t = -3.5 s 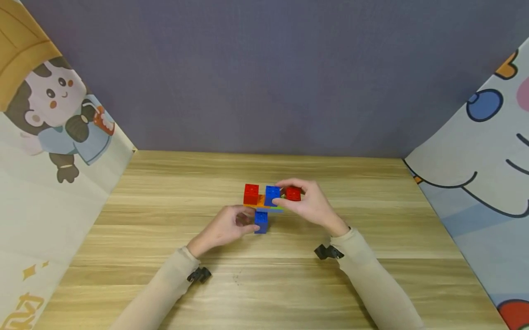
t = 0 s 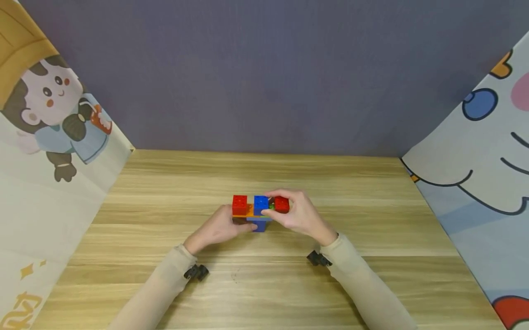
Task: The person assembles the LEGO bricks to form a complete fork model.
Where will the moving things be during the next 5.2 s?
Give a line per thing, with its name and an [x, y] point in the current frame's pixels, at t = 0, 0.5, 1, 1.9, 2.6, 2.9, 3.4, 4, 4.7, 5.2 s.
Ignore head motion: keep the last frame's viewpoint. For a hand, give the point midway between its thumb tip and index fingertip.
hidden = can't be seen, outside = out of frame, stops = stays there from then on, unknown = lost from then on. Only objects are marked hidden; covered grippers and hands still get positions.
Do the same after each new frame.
left hand: [258, 221] [247, 204] [246, 205] [246, 206] [247, 206] [241, 205] [238, 211] [240, 207] [241, 202] [244, 200]
right hand: [264, 206] [264, 206] [264, 206] [283, 204] [284, 206] [287, 205] [287, 210] [289, 208] [290, 204] [290, 202]

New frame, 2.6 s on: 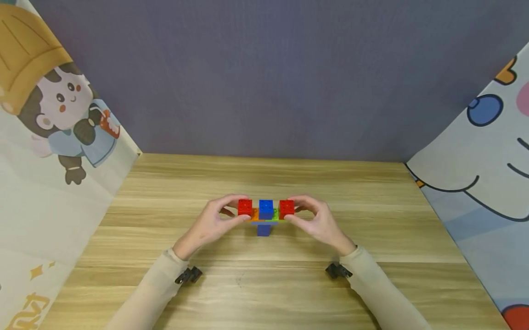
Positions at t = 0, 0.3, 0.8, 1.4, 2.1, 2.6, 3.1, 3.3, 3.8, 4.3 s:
multicolored three-pronged LEGO fork head: [265, 213] [266, 212] [265, 212] [267, 210] [268, 207] [269, 205] [268, 198] [269, 198] [267, 200] [268, 203]
left hand: [251, 210] [246, 209] [243, 215] [245, 211] [246, 206] [249, 204] [249, 199] [248, 200] [249, 201] [249, 204]

